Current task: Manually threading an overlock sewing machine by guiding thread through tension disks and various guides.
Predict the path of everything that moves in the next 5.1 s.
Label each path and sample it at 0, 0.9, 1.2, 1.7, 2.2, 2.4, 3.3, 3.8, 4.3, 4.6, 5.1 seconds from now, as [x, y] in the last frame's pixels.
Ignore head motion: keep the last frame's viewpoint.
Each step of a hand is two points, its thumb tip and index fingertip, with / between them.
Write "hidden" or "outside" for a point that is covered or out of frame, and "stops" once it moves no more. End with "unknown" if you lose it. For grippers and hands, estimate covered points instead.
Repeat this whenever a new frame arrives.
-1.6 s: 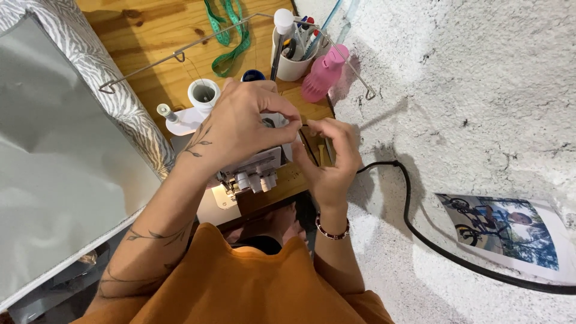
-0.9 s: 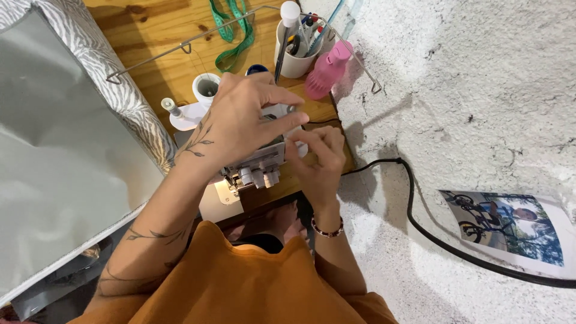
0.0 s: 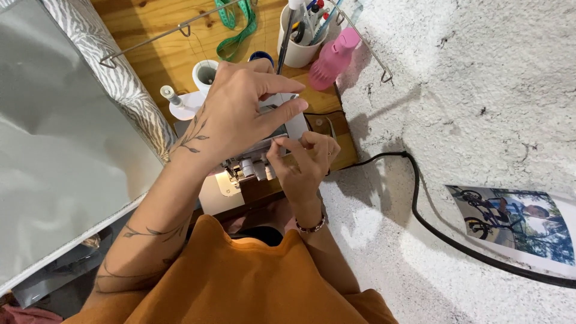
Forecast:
thin sewing thread: [276, 138] [274, 134] [275, 134] [272, 134] [273, 133] [273, 132] [323, 110] [368, 111] [351, 126] [342, 129] [300, 111]
left hand: [302, 102]/[305, 89] [302, 103]/[302, 102] [298, 120]/[290, 120] [261, 120]/[251, 147] [271, 127]/[259, 126] [281, 125]/[266, 121] [314, 99]/[321, 95] [309, 89]/[331, 87] [333, 130]/[341, 103] [334, 126]/[340, 127] [318, 95]/[321, 98]
right hand: [279, 138]/[277, 141] [277, 135]/[277, 136] [274, 136]/[276, 135] [271, 138]/[275, 136] [271, 134]/[274, 134] [273, 135]/[276, 133] [325, 122]/[324, 122] [408, 129]/[404, 131] [366, 130]/[368, 134] [349, 134]/[350, 129] [277, 141]/[278, 130]

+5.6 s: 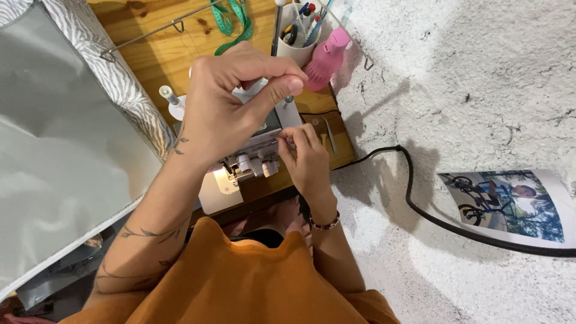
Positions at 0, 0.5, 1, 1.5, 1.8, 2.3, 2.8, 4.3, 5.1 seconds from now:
thin sewing thread: [293, 106] [294, 107] [292, 85] [337, 44] [335, 54] [329, 63] [328, 81] [313, 122] [311, 116]
left hand: [301, 82]/[304, 85] [301, 77]/[304, 84] [307, 37]/[307, 50] [330, 35]/[333, 36] [329, 44]/[334, 50] [316, 58]/[324, 51] [321, 78]/[333, 67] [313, 106]/[317, 119] [301, 119]/[303, 121]
right hand: [282, 140]/[281, 137] [279, 151]/[278, 155] [272, 139]/[271, 140] [344, 101]/[355, 84] [343, 69]/[346, 61] [342, 87]/[336, 84] [340, 90]/[334, 86] [314, 129]/[309, 129] [318, 113]/[309, 121]

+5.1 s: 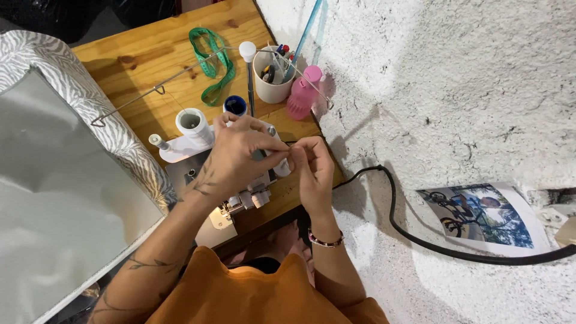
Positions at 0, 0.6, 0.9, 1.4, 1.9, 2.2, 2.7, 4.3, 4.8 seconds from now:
thin sewing thread: [291, 148] [287, 152] [289, 154] [281, 156] [294, 160] [300, 162] [305, 156] hidden hidden
left hand: [282, 152]/[284, 154] [282, 150]/[284, 150] [278, 153]/[279, 153] [276, 157]/[277, 154] [280, 158]/[280, 155] [281, 159]/[282, 154] [272, 148]/[274, 148] [269, 204]/[262, 190] outside
right hand: [297, 145]/[291, 153] [290, 151]/[293, 140] [297, 149]/[294, 154] [285, 153]/[283, 152] [310, 159]/[306, 166] [326, 156]/[322, 162] [351, 162]/[345, 169] [302, 153]/[304, 151] unknown

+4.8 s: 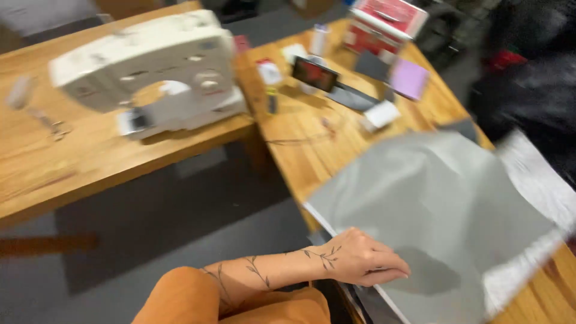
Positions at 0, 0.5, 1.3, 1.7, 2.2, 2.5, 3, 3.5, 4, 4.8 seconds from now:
metal scissors: [47, 122] [47, 122] [66, 126] [70, 126] [106, 179] outside outside outside outside outside
left hand: [402, 273]/[405, 271] [253, 166]/[256, 167] [72, 118]/[51, 113] [81, 125]/[87, 126] [133, 198]/[134, 194] outside outside outside outside outside

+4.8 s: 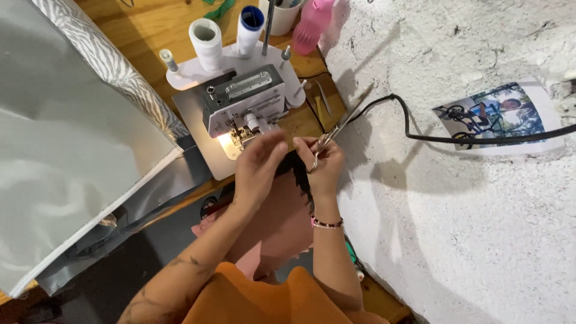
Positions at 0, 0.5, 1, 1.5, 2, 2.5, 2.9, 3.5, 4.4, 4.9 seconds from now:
metal scissors: [337, 131] [331, 150] [347, 153] [359, 154] [361, 155] [359, 148] [309, 181] [301, 167] [320, 167] [323, 169]
thin sewing thread: hidden [302, 132] [305, 125] [316, 144] [314, 152] [320, 147] [309, 127] [311, 133] [306, 128] [309, 126]
left hand: [285, 145]/[285, 131] [303, 127]/[297, 117] [303, 122]/[297, 103] [302, 129]/[313, 126] [308, 149]/[313, 136] [319, 139]/[315, 141] [304, 128]/[302, 127] [306, 130]/[308, 131] [301, 130]/[303, 129] [305, 128]/[306, 128]
right hand: [291, 138]/[308, 155] [293, 155]/[307, 170] [305, 156]/[319, 173] [317, 156]/[329, 175] [319, 157]/[331, 175] [320, 150]/[326, 165] [290, 219]/[304, 202] [283, 199]/[286, 195] [295, 187]/[297, 199] [302, 178]/[311, 197]

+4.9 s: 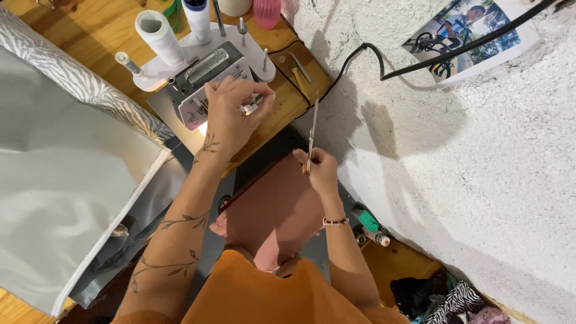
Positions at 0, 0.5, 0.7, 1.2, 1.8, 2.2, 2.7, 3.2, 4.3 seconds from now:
metal scissors: [312, 139] [305, 96] [306, 87] [312, 75] hidden hidden hidden [308, 76] [308, 76]
thin sewing thread: [275, 94] [272, 95] [266, 91] [267, 100] [264, 106] [247, 28] [245, 39] [254, 22] hidden
left hand: [272, 97]/[272, 97] [267, 94]/[270, 94] [263, 92]/[266, 91] [261, 102]/[263, 101] [262, 107]/[262, 109] [248, 101]/[248, 103] [227, 96]/[226, 91] [249, 169]/[253, 167] [262, 189]/[265, 189]
right hand: [292, 152]/[305, 168] [312, 117]/[316, 112] [314, 107]/[317, 102] [320, 97]/[322, 88] outside outside outside [251, 15]/[254, 14] [257, 45]/[263, 38]

